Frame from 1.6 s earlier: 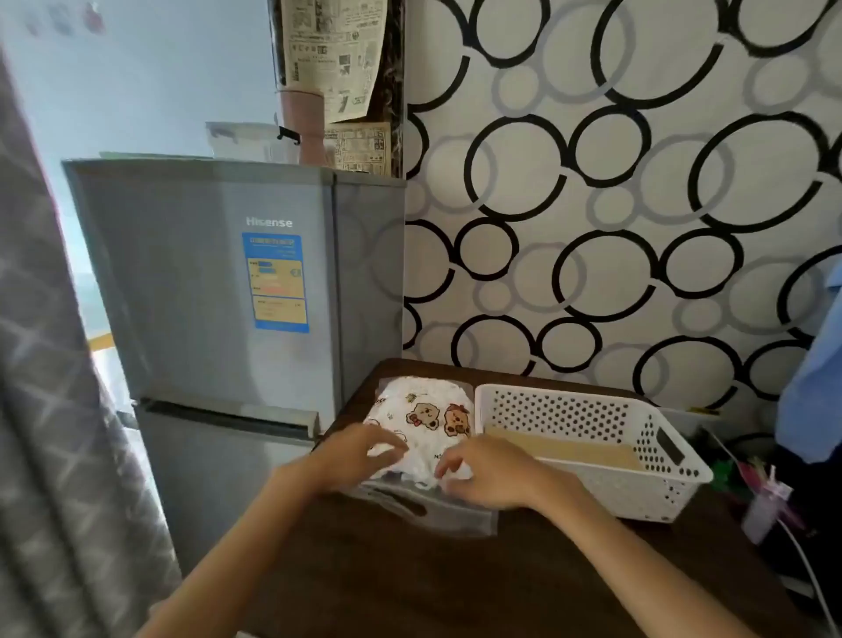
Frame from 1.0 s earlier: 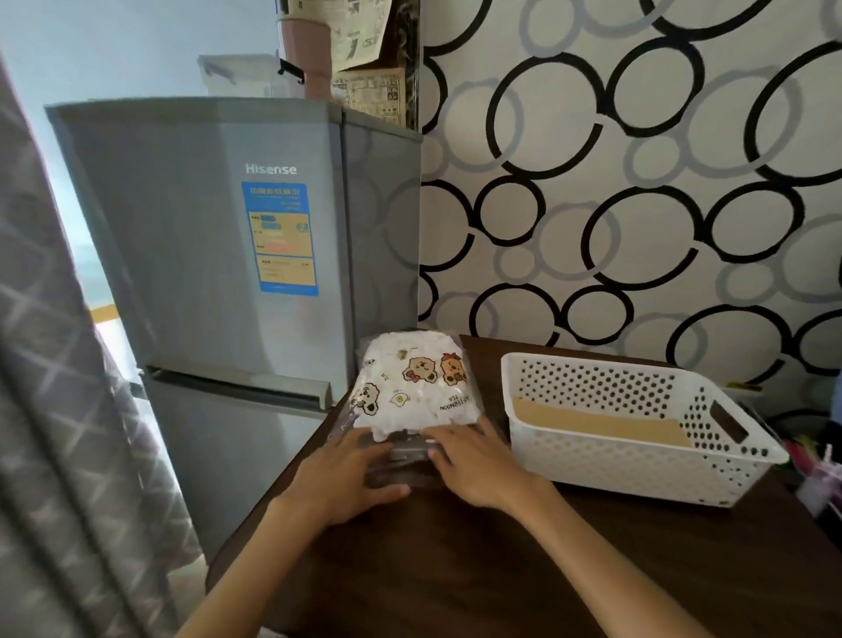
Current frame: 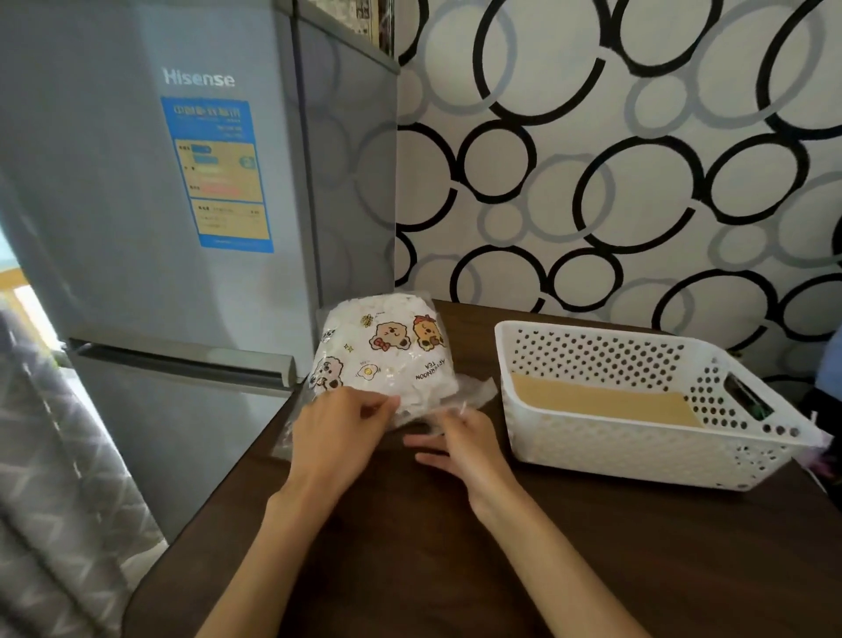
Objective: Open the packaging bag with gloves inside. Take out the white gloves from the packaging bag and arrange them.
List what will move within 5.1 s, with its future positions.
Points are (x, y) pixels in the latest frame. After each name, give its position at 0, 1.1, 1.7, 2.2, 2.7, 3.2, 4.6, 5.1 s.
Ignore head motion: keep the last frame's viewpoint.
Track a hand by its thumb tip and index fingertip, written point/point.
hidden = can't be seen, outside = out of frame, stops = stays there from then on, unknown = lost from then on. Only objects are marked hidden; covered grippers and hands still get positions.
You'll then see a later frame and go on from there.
clear cartoon-printed bag of gloves: (383, 367) (395, 373) (395, 368) (409, 365) (405, 360) (401, 366) stops
white glove: hidden hidden hidden hidden hidden (397, 407) (419, 399) (435, 358)
left hand: (396, 392)/(394, 410) (440, 352)/(428, 356) (367, 386)/(357, 392) (367, 306)/(365, 312) (386, 360)/(384, 349) (378, 369)/(396, 358) (391, 380)/(403, 371) (415, 321)/(416, 321)
right hand: (435, 404)/(428, 401) (419, 416)/(426, 463) (398, 460)/(385, 432) (399, 459)/(395, 436) (397, 386)/(399, 352) (419, 407)/(411, 397) (451, 363)/(447, 366) (468, 297)/(469, 270)

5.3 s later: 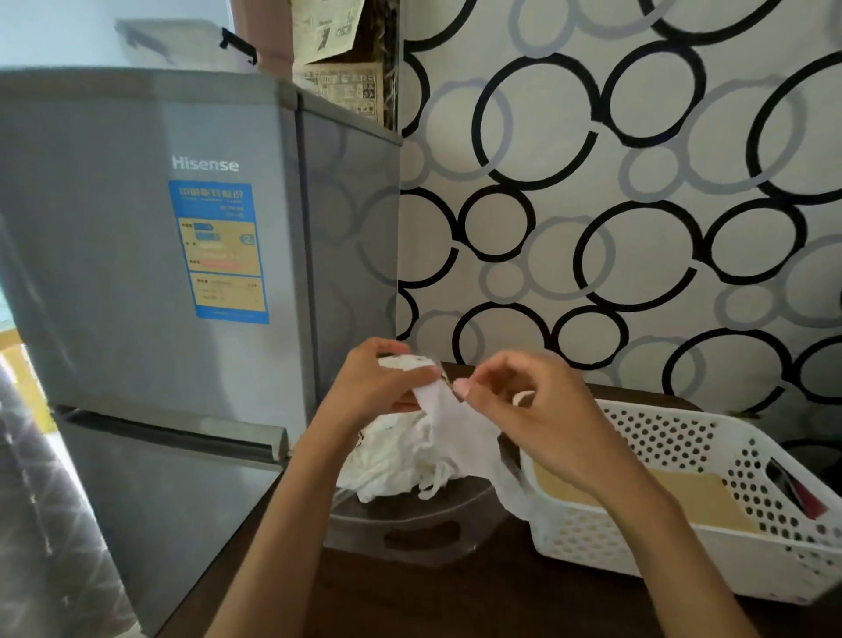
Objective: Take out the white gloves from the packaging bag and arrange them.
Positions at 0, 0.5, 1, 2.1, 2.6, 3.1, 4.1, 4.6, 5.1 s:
clear cartoon-printed bag of gloves: (401, 454) (401, 454) (401, 454) (401, 454) (401, 454) (401, 454) (401, 454) (401, 454) (398, 432)
white glove: (463, 434) (487, 415) (507, 396) (621, 367) (634, 360) (632, 485) (622, 487) (612, 479) (612, 479)
left hand: (439, 368)/(418, 349) (466, 388)/(468, 382) (485, 342)/(478, 377) (573, 320)/(559, 357) (543, 291)/(540, 329) (585, 418)/(578, 406) (560, 504)/(577, 468) (447, 433)/(448, 399) (372, 440)/(376, 434)
right hand: (453, 381)/(469, 378) (519, 377)/(501, 374) (537, 367)/(522, 365) (710, 301)/(733, 277) (702, 333)/(692, 329) (712, 501)/(676, 455) (687, 535)/(634, 471) (597, 434)/(581, 405) (389, 492)/(390, 477)

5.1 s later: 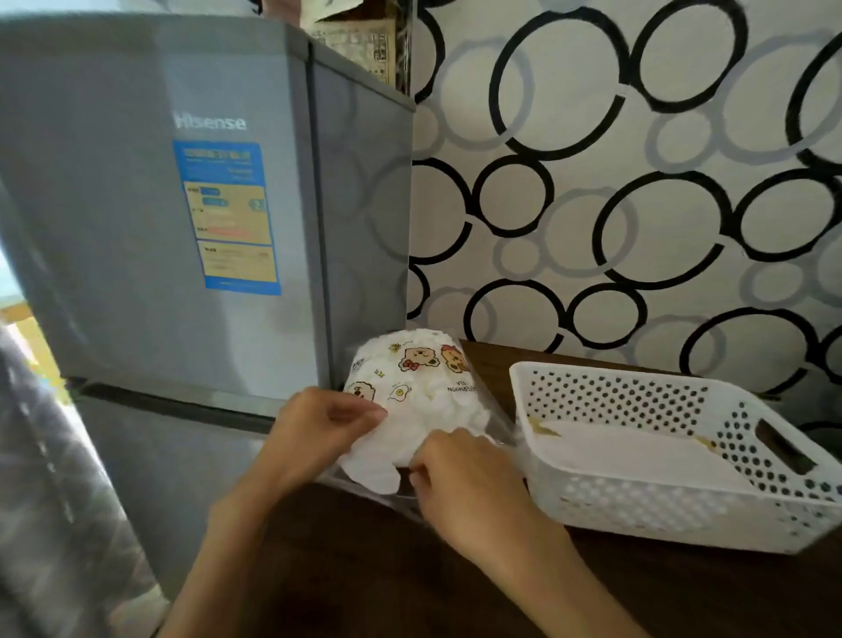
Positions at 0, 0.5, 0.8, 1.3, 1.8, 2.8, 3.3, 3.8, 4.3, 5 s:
white glove: hidden (398, 454) (417, 452) (421, 462) (423, 467) (422, 497) (360, 474) (372, 396) (467, 398) (526, 423)
left hand: (388, 416)/(391, 410) (382, 417)/(394, 422) (381, 428)/(398, 429) (400, 412)/(402, 409) (387, 405)/(401, 397) (362, 462)/(371, 456) (319, 368)/(326, 382) (355, 291)/(349, 275) (449, 307)/(434, 319) (530, 321)/(540, 331)
right hand: (406, 469)/(407, 453) (399, 451)/(396, 446) (431, 413)/(429, 412) (407, 454)/(419, 407) (428, 455)/(434, 437) (437, 439)/(433, 419) (435, 505)/(413, 494) (468, 473)/(418, 445) (491, 368)/(472, 371) (571, 346)/(568, 292)

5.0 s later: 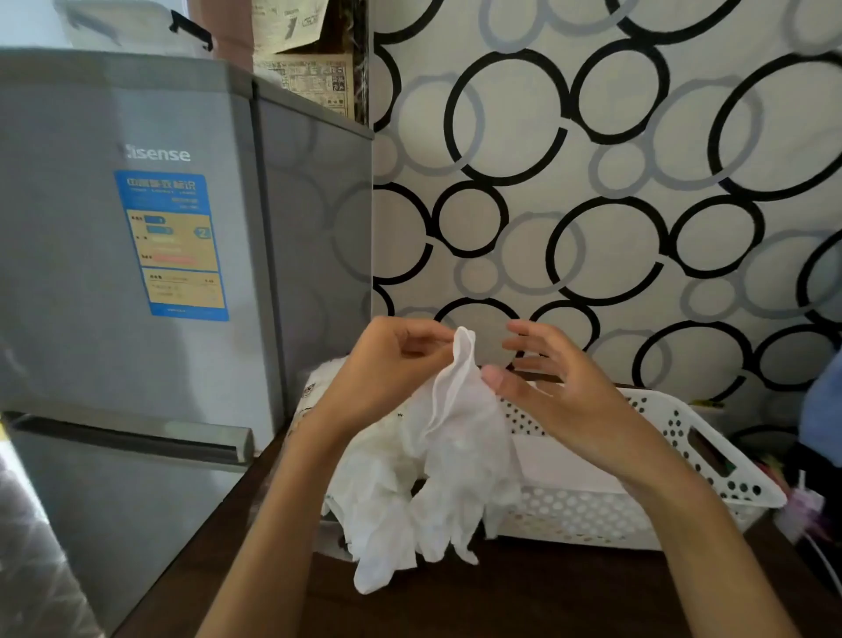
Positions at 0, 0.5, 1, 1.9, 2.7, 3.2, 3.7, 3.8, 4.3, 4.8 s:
white glove: (460, 441) (493, 421) (527, 420) (572, 373) (588, 459) (575, 460) (583, 468) (575, 467) (561, 457) (561, 457)
white glove: (379, 520) (379, 520) (379, 520) (379, 520) (379, 520) (379, 520) (379, 520) (379, 520) (379, 520) (381, 502)
left hand: (463, 343)/(473, 351) (507, 392)/(502, 383) (502, 384)/(501, 402) (510, 291)/(518, 303) (559, 382)/(562, 374) (484, 468)/(497, 453) (513, 494)/(544, 451) (506, 496)/(537, 453) (371, 480)/(391, 427) (368, 424)/(350, 433)
right hand: (487, 367)/(498, 315) (546, 353)/(518, 348) (581, 344)/(566, 352) (626, 328)/(609, 330) (647, 426)/(655, 405) (645, 497)/(615, 452) (635, 502)/(594, 460) (627, 503)/(586, 461) (510, 436)/(504, 401) (410, 411)/(383, 391)

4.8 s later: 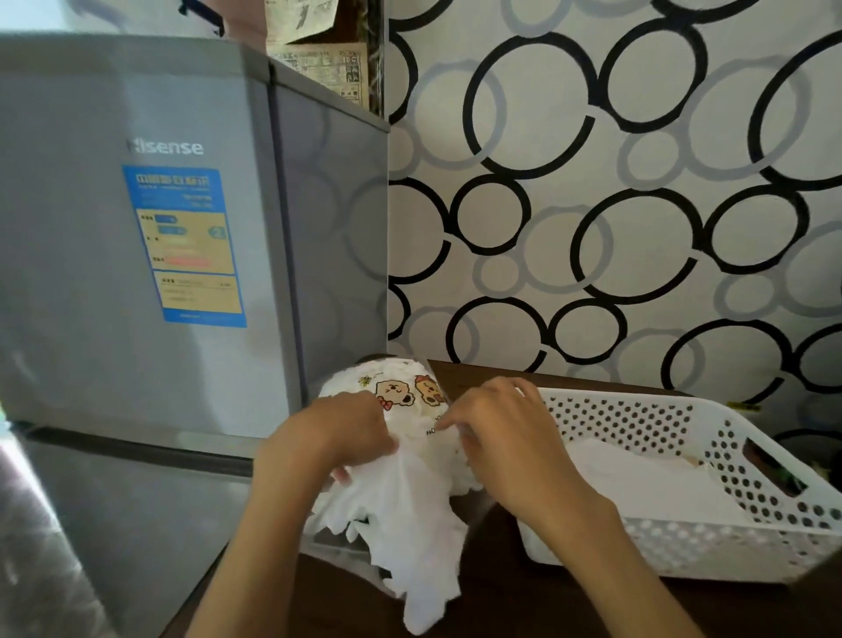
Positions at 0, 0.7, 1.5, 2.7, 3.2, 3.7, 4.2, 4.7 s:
white glove: (414, 526) (417, 534) (456, 457) (510, 417) (525, 412) (616, 313) (610, 383) (623, 473)
left hand: (396, 438)/(377, 448) (370, 471)/(380, 449) (444, 478)/(461, 393) (460, 353)/(463, 407) (514, 372)/(507, 377) (529, 257)/(553, 276) (565, 296)/(566, 308) (611, 402)/(597, 389)
right hand: (445, 426)/(414, 403) (401, 495)/(421, 477) (472, 392)/(452, 407) (574, 331)/(548, 336) (568, 334)/(562, 336) (680, 228)/(659, 247) (674, 331)/(661, 331) (689, 429)/(689, 421)

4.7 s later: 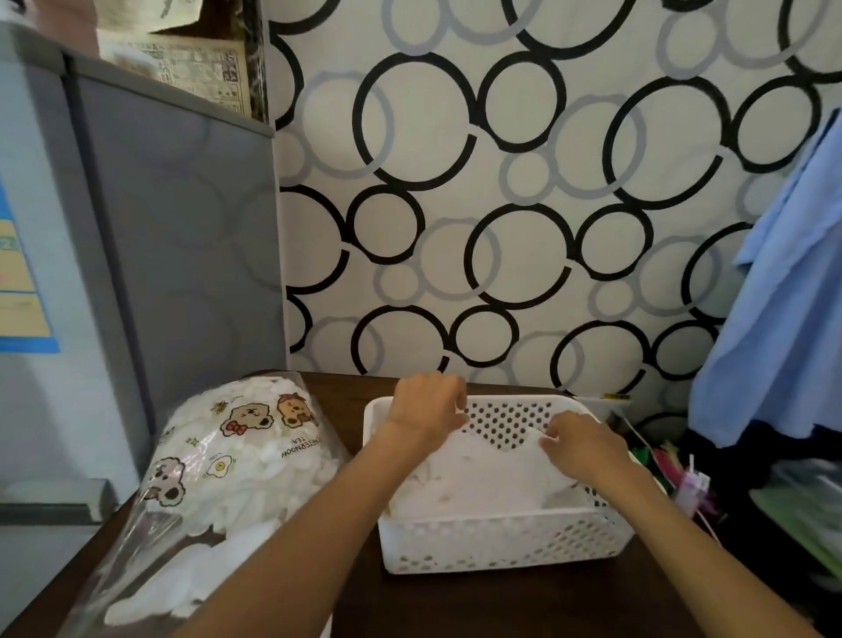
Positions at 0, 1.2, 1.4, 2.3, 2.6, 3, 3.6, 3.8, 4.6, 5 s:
white glove: (476, 476) (474, 480) (491, 482) (429, 492) stops
white glove: (210, 579) (210, 579) (210, 579) (224, 599) (229, 561) (397, 455) (448, 415) (454, 412) (416, 425) (455, 475)
left hand: (475, 407)/(464, 395) (432, 430)/(433, 405) (458, 506)/(461, 442) (256, 497)/(257, 487) (257, 467)/(257, 472) (318, 437)/(317, 422) (411, 468)/(428, 384) (395, 385)/(403, 379) (415, 386)/(413, 354) (441, 411)/(435, 435)
right hand: (541, 427)/(546, 418) (543, 493)/(512, 443) (533, 502)/(502, 446) (232, 599)/(261, 544) (249, 534)/(249, 539) (444, 385)/(434, 393) (473, 402)/(470, 398) (457, 410)/(467, 405) (441, 374)/(416, 388) (464, 402)/(453, 417)

